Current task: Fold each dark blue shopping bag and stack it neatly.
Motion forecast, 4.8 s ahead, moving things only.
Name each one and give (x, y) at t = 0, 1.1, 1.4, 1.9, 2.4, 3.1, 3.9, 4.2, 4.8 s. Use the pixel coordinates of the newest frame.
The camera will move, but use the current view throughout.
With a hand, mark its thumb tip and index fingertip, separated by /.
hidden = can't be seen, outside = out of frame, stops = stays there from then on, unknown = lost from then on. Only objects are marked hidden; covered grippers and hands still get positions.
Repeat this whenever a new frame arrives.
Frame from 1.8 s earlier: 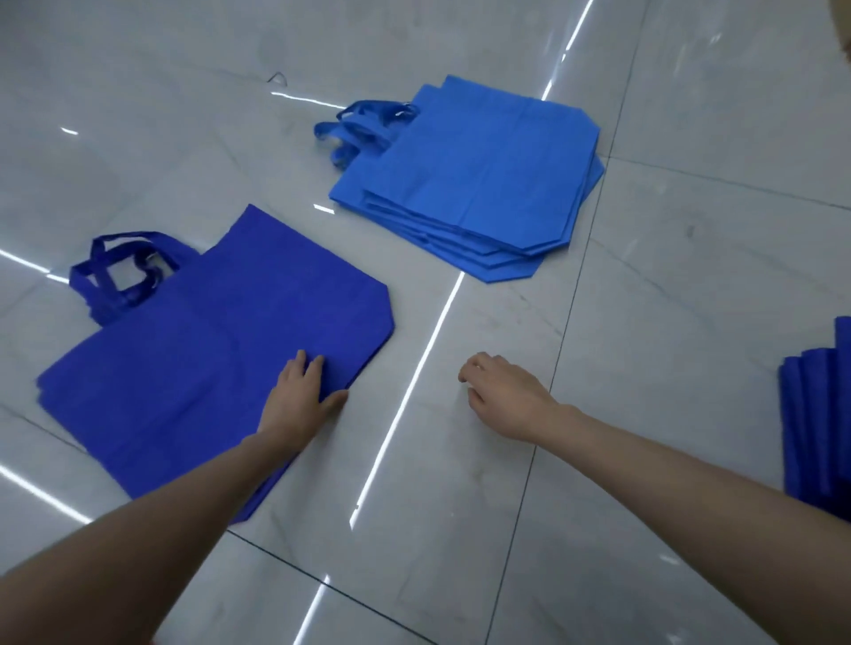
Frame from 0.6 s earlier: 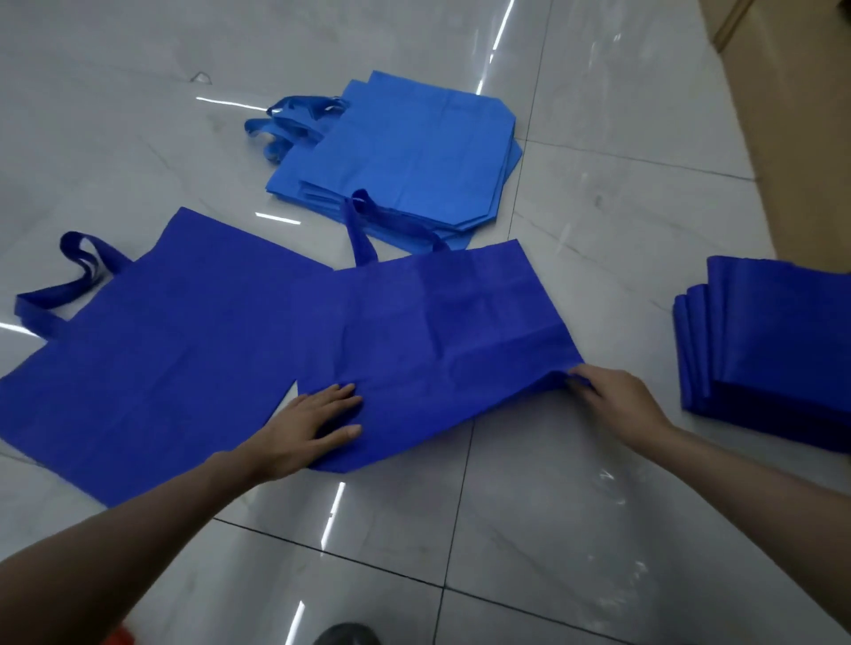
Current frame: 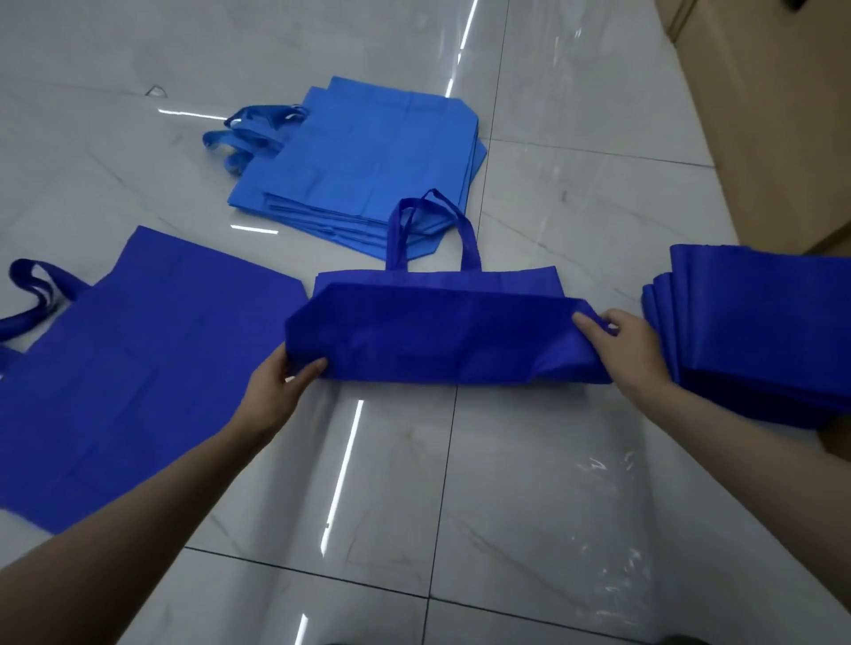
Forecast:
dark blue shopping bag: (445, 326) (434, 314) (448, 326) (431, 329) (442, 331) (460, 342) (469, 355) (464, 360) (457, 377)
left hand: (327, 359)/(322, 343) (321, 336)/(288, 333) (321, 340)/(295, 318) (340, 336)/(329, 310) (361, 327)/(341, 317) (406, 308)/(397, 289) (398, 339)/(393, 308) (400, 358)/(386, 323) (407, 409)/(440, 364)
right hand: (577, 312)/(591, 340) (457, 313)/(467, 273) (346, 339)/(347, 307) (483, 324)/(483, 296) (472, 310)/(474, 280) (472, 271)/(495, 250) (502, 368)/(486, 351) (468, 426)/(472, 381) (485, 436)/(475, 387)

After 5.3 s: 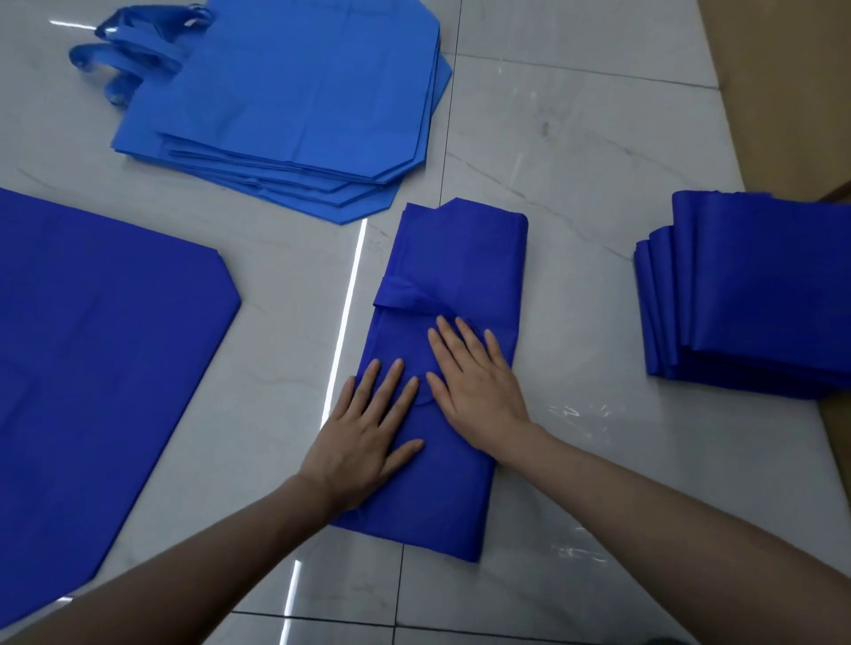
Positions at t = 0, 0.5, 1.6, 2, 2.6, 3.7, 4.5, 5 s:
dark blue shopping bag: (436, 372) (436, 366) (453, 271) (460, 254) (458, 259) (446, 321) stops
left hand: (421, 434)/(408, 380) (429, 423)/(404, 389) (393, 290)/(370, 329) (398, 262)/(385, 286) (400, 265)/(370, 264) (437, 327)/(408, 297) (430, 345)/(398, 305) (425, 347)/(385, 307)
right hand: (431, 372)/(438, 338) (499, 447)/(454, 399) (511, 293)/(519, 335) (520, 269)/(512, 302) (451, 253)/(449, 215) (475, 303)/(502, 270) (465, 303)/(468, 264) (452, 261)/(461, 233)

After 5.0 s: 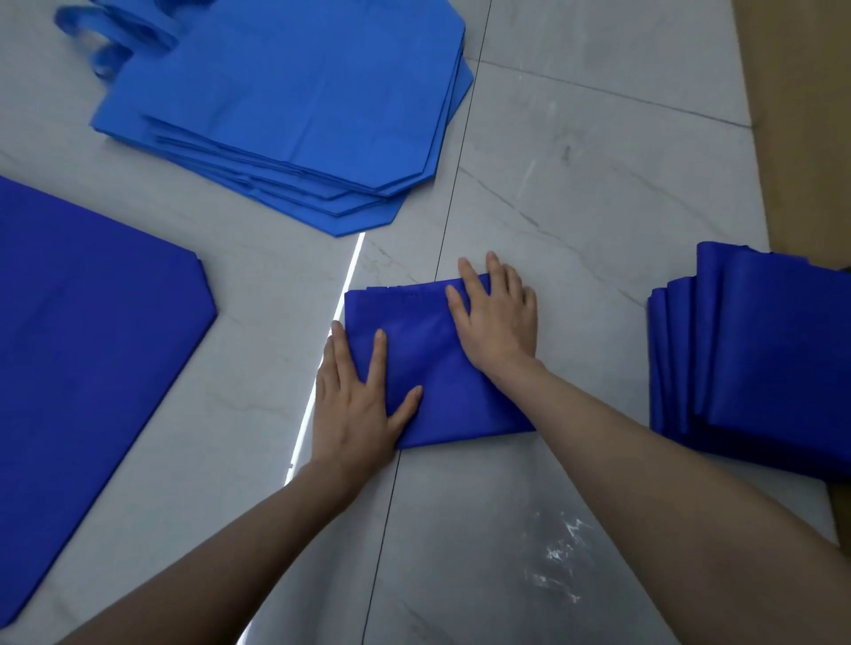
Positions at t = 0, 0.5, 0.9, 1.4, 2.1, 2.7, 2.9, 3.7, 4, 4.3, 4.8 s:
dark blue shopping bag: (436, 362) (449, 403) (594, 330) (798, 346) (730, 362) (782, 326) stops
dark blue shopping bag: (73, 346) (73, 346) (73, 346) (73, 346) (73, 346) (73, 346) (73, 346) outside (30, 435) (181, 420) (369, 401)
left hand: (414, 384)/(375, 333) (418, 363)/(423, 313) (602, 258)/(604, 188) (796, 348)/(768, 280) (727, 400)/(700, 324) (378, 373)/(385, 333) (233, 383)/(223, 331) (157, 483)/(186, 399) (213, 526)/(243, 421) (261, 521)/(293, 432) (262, 480)/(280, 458)
right hand: (453, 290)/(466, 258) (493, 343)/(514, 318) (711, 337)/(728, 297) outside (783, 377)/(783, 344) (495, 331)/(476, 304) (310, 367)/(300, 343) (292, 423)/(255, 382) (353, 428)/(331, 407) (439, 422)/(422, 394) (543, 418)/(561, 425)

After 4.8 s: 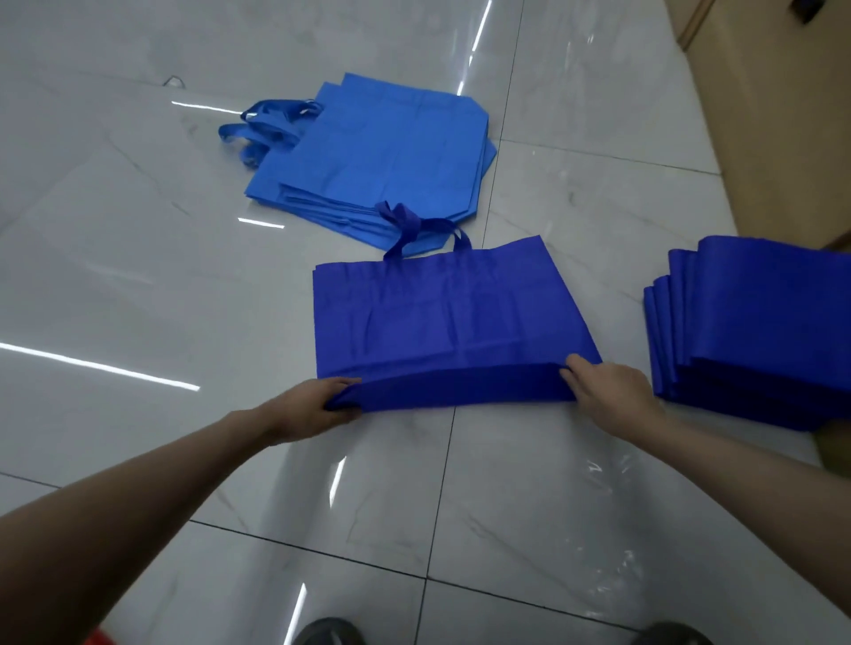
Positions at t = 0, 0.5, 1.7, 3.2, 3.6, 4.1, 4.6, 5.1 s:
dark blue shopping bag: (445, 326) (434, 304) (442, 345) (456, 376) (457, 391) (458, 385) (461, 378) (438, 379)
left hand: (361, 410)/(370, 399) (329, 300)/(323, 321) (382, 307)/(362, 288) (394, 333)/(385, 301) (404, 339)/(396, 309) (390, 338)/(395, 314) (390, 345)/(389, 317) (362, 355)/(360, 371)
right hand: (562, 367)/(576, 375) (571, 340)/(565, 324) (514, 315)/(526, 289) (505, 327)/(517, 308) (461, 287)/(485, 265) (469, 282)/(457, 237) (495, 418)/(468, 381) (460, 426)/(472, 380)

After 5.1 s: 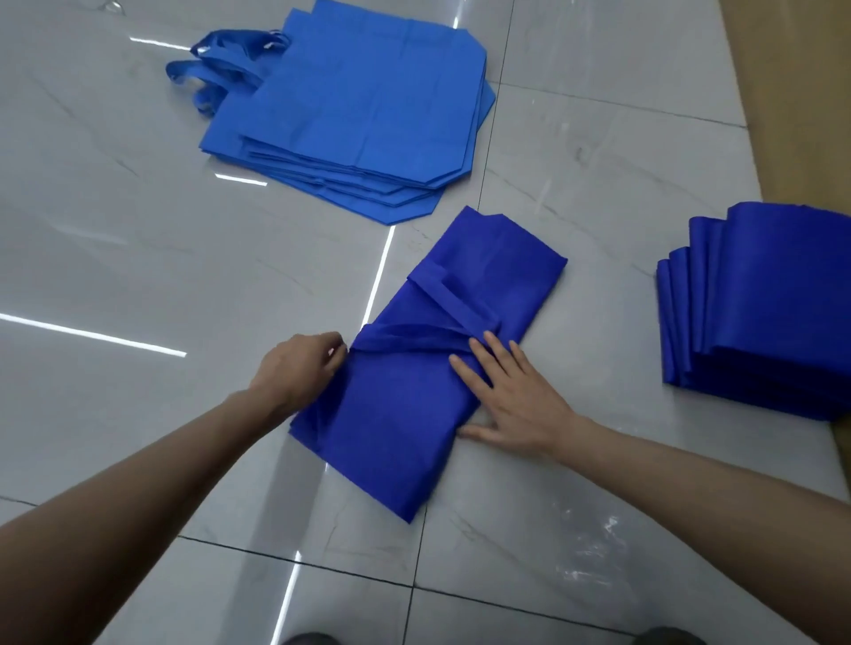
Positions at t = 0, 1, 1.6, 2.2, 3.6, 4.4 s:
dark blue shopping bag: (428, 356) (486, 315) (492, 282) (476, 292) (469, 319) (457, 344)
left hand: (340, 341)/(339, 358) (435, 345)/(413, 372) (433, 278)/(417, 326) (455, 314)/(427, 283) (435, 306)/(411, 274) (441, 358)/(410, 326)
right hand: (451, 420)/(464, 366) (523, 400)/(523, 371) (532, 303)/(530, 332) (511, 310)/(540, 268) (510, 281)/(528, 277) (464, 354)/(492, 316)

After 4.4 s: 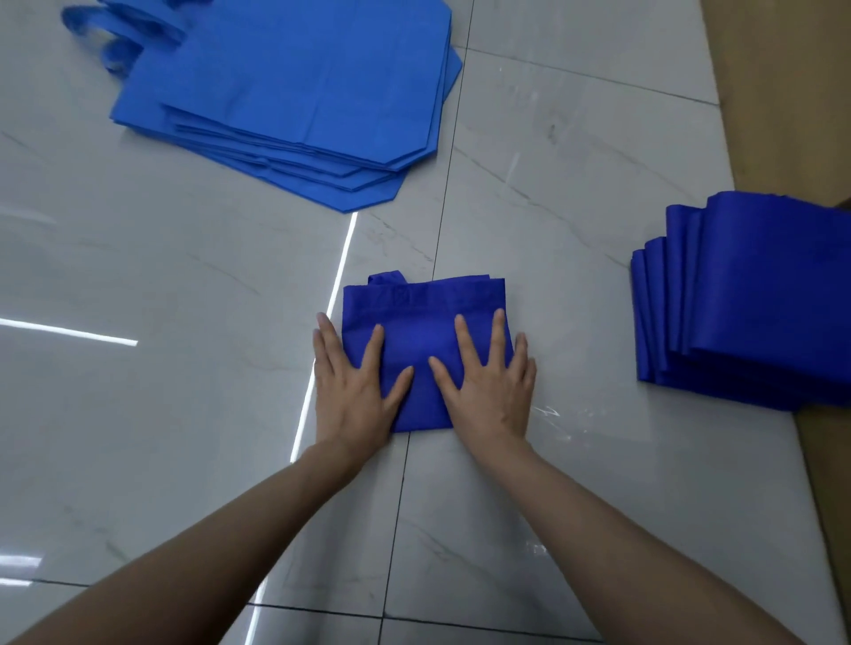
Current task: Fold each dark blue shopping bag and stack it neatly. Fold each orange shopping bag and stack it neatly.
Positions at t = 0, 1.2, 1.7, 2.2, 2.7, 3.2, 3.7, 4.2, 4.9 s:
dark blue shopping bag: (425, 352) (834, 237) (790, 300) (775, 298) outside outside hidden hidden hidden
bunch of orange shopping bags: hidden hidden hidden hidden hidden outside outside outside (68, 434)
left hand: (409, 365)/(374, 328) (773, 232)/(751, 162) (742, 310)/(731, 250) (723, 311)/(706, 253) (688, 252)/(684, 233) (126, 497)/(125, 466) outside outside (189, 419)/(154, 371)
right hand: (433, 359)/(463, 314) outside (830, 353)/(840, 322) (758, 329)/(774, 298) (764, 255)/(742, 227) (267, 402)/(255, 396) outside outside (276, 338)/(296, 323)

